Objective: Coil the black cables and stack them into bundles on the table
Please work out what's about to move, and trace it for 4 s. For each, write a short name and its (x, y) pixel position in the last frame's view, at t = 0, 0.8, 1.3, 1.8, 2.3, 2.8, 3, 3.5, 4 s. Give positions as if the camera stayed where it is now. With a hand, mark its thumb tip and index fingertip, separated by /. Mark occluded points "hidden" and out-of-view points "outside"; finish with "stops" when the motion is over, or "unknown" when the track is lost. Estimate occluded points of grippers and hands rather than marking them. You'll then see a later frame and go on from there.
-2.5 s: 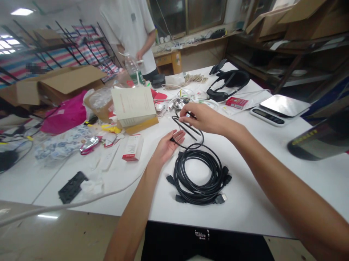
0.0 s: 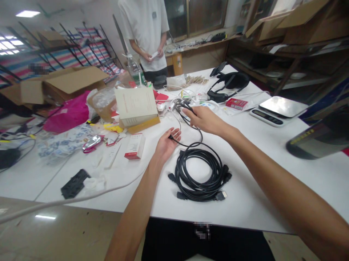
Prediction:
black HDMI cable: (189, 123) (185, 127) (187, 125) (202, 97) (189, 90) (186, 157) (187, 156) (189, 155) (192, 151)
coiled black cable bundle: (199, 174) (199, 174) (199, 174) (199, 174) (199, 174) (189, 161) (189, 160) (190, 160) (192, 153)
left hand: (171, 131)/(173, 129) (167, 130)/(171, 125) (161, 128)/(165, 122) (194, 151)/(195, 140) (196, 160)/(202, 147) (185, 146)/(191, 140) (187, 146)/(190, 139) (187, 139)/(190, 138) (178, 133)/(180, 131)
right hand: (182, 111)/(190, 124) (174, 143)/(178, 136) (179, 146)/(183, 140) (202, 81)/(211, 99) (186, 85)/(202, 107) (188, 180)/(201, 174) (189, 185)/(203, 172) (193, 192)/(198, 168) (192, 175)/(199, 162)

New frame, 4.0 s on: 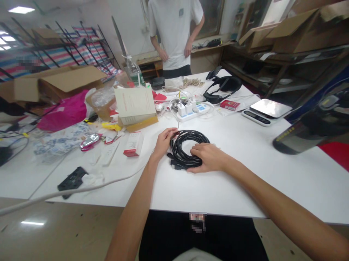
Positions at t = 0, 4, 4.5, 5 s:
black HDMI cable: (189, 148) (199, 145) (199, 142) (204, 139)
coiled black cable bundle: (189, 150) (200, 147) (199, 144) (204, 141)
left hand: (176, 131)/(178, 129) (182, 200)/(183, 222) (183, 138)/(182, 139) (186, 131)/(184, 130)

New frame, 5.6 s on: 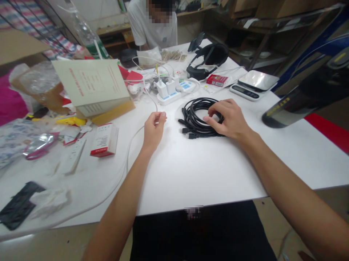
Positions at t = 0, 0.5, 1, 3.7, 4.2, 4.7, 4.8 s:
black HDMI cable: (201, 116) (205, 114) (210, 111) hidden (169, 92) (161, 99) (157, 106)
coiled black cable bundle: (201, 119) (206, 117) (209, 113) (214, 115) stops
left hand: (165, 113)/(165, 117) (160, 112)/(162, 117) (162, 112)/(164, 118) (181, 122)/(176, 123) (173, 118)/(170, 114) (158, 107)/(158, 107) (158, 107)/(157, 107)
right hand: (201, 121)/(208, 118) (189, 137)/(197, 123) (198, 126)/(208, 118) unknown

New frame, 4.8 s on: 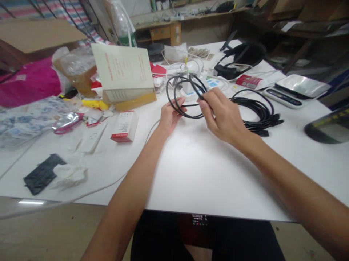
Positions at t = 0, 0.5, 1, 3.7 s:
black HDMI cable: (187, 96) (197, 108) (197, 107) (210, 154)
left hand: (186, 98)/(184, 99) (185, 96)/(185, 100) (181, 96)/(187, 100) (200, 111)/(196, 116)
right hand: (204, 100)/(200, 100) (192, 127)/(195, 121) (192, 124)/(193, 117) (225, 120)/(239, 111)

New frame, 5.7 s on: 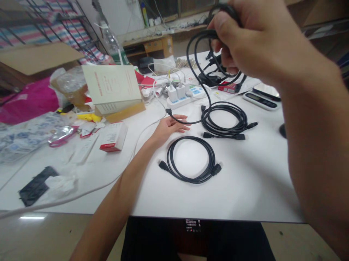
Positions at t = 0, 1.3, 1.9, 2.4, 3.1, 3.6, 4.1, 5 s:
black HDMI cable: (210, 62) (206, 82) (206, 82) (183, 100) (179, 117) (187, 115) (198, 108) (178, 136)
left hand: (186, 122)/(187, 118) (161, 112)/(172, 107) (161, 113)/(170, 105) (166, 110)/(174, 109) (169, 110)/(177, 101) (166, 105)/(178, 101) (191, 135)/(195, 122) (181, 127)/(179, 122)

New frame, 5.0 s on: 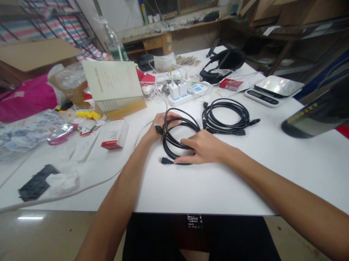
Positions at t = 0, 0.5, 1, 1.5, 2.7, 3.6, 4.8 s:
black HDMI cable: (181, 132) (181, 134) (180, 140) (182, 142) (198, 161) stops
black HDMI cable: (226, 115) (226, 115) (226, 115) (226, 115) (230, 114) (223, 113) (227, 54)
left hand: (184, 124)/(181, 119) (176, 112)/(175, 114) (180, 118)/(181, 117) (183, 128)/(184, 121) (200, 142)/(202, 136) (189, 121)/(189, 124) (183, 115)/(188, 117)
right hand: (176, 163)/(188, 150) (178, 166)/(186, 153) (175, 168)/(186, 156) (190, 126)/(196, 128) (201, 116)/(207, 112) (201, 126)/(205, 110) (262, 25)/(228, 50)

